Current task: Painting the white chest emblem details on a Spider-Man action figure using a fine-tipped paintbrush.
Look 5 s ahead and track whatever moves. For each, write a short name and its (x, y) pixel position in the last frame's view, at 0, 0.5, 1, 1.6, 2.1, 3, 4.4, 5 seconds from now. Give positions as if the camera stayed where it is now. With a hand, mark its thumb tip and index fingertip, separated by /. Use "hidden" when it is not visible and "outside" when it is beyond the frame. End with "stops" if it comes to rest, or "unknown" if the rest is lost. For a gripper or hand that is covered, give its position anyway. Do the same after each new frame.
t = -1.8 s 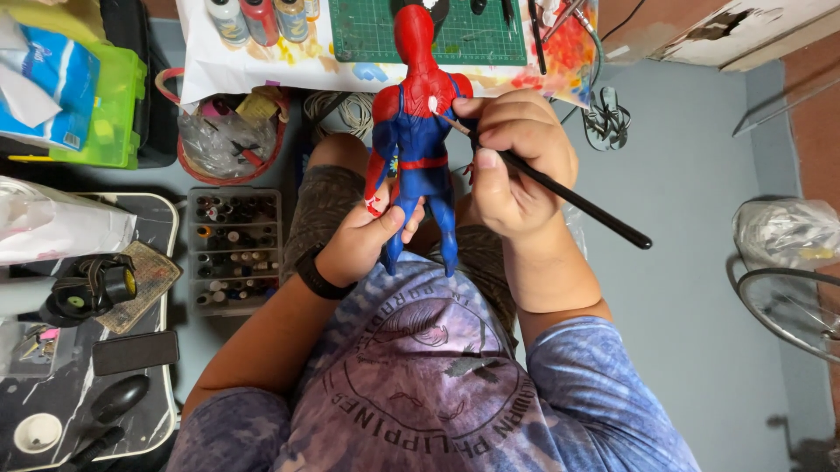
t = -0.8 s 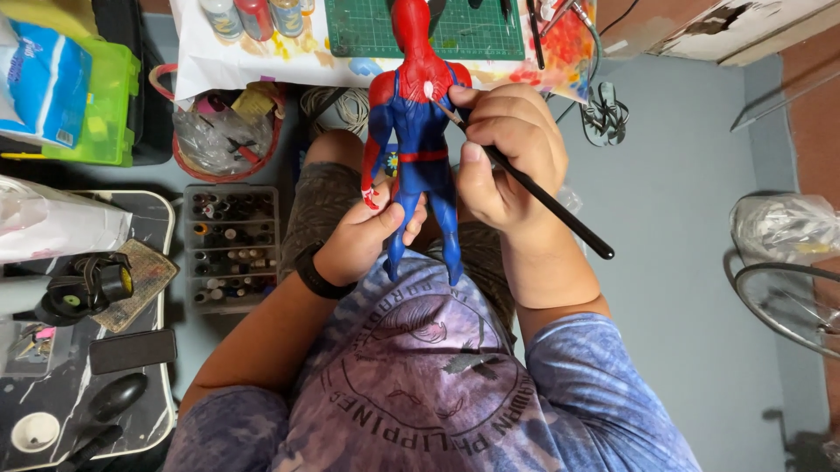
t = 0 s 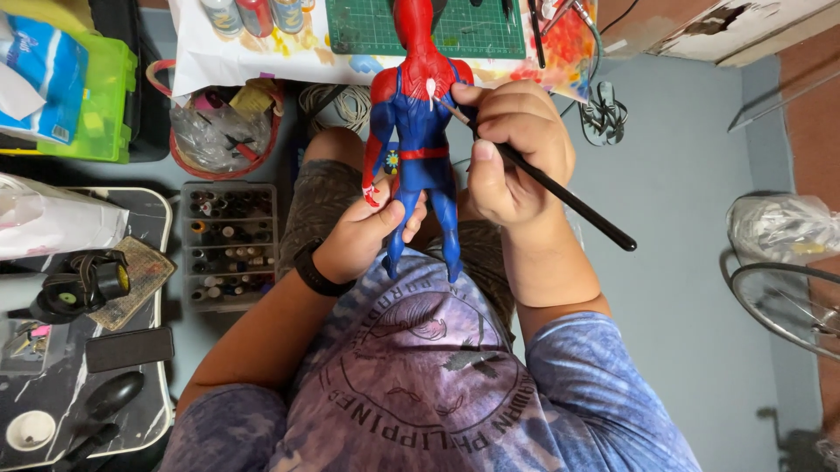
black fine-tipped paintbrush: (535, 174) (517, 180) (532, 171) (525, 176) (529, 169) (533, 166) stops
right hand: (482, 141)/(485, 134) (465, 145)/(467, 140) (482, 138)/(485, 132) (472, 143)/(477, 138) (477, 136)/(480, 133) (478, 133)/(482, 130) (488, 131)/(488, 131) (481, 137)/(481, 133)

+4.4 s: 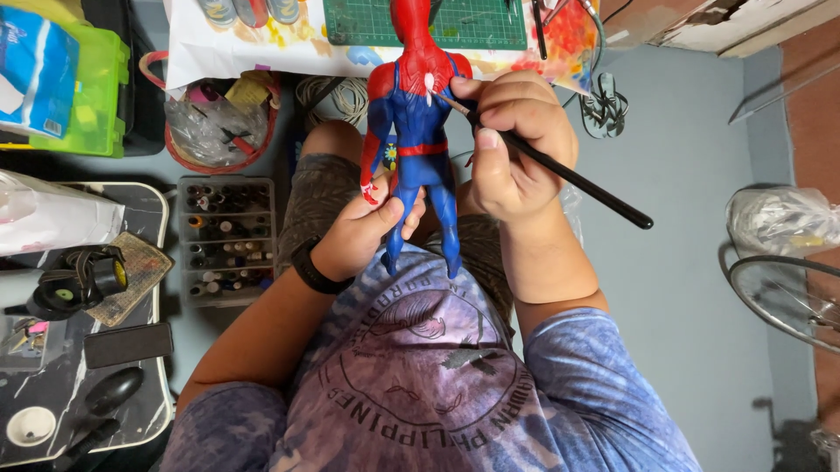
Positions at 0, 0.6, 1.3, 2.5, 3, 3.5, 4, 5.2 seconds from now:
Spider-Man action figure: (420, 128) (420, 129) (409, 123) (359, 98) (411, 125) (423, 132) stops
black fine-tipped paintbrush: (542, 159) (538, 160) (614, 119) outside (571, 131) (548, 152) (542, 158) (540, 151)
left hand: (403, 199)/(410, 202) (401, 198)/(422, 196) (392, 191)/(413, 191) (353, 174)/(374, 184) (384, 196)/(406, 201) (392, 207)/(419, 197) stops
right hand: (489, 126)/(489, 126) (481, 132)/(481, 127) (546, 83)/(545, 82) outside (503, 111)/(505, 105) (480, 122)/(486, 113) (472, 125)/(476, 118) (471, 118)/(474, 111)

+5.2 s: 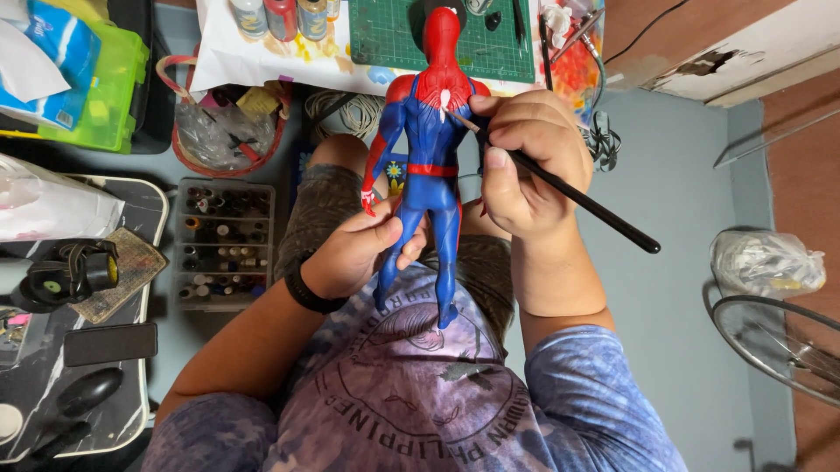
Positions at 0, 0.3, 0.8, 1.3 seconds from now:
left hand: (402, 221)/(427, 215) (402, 218)/(419, 231) stops

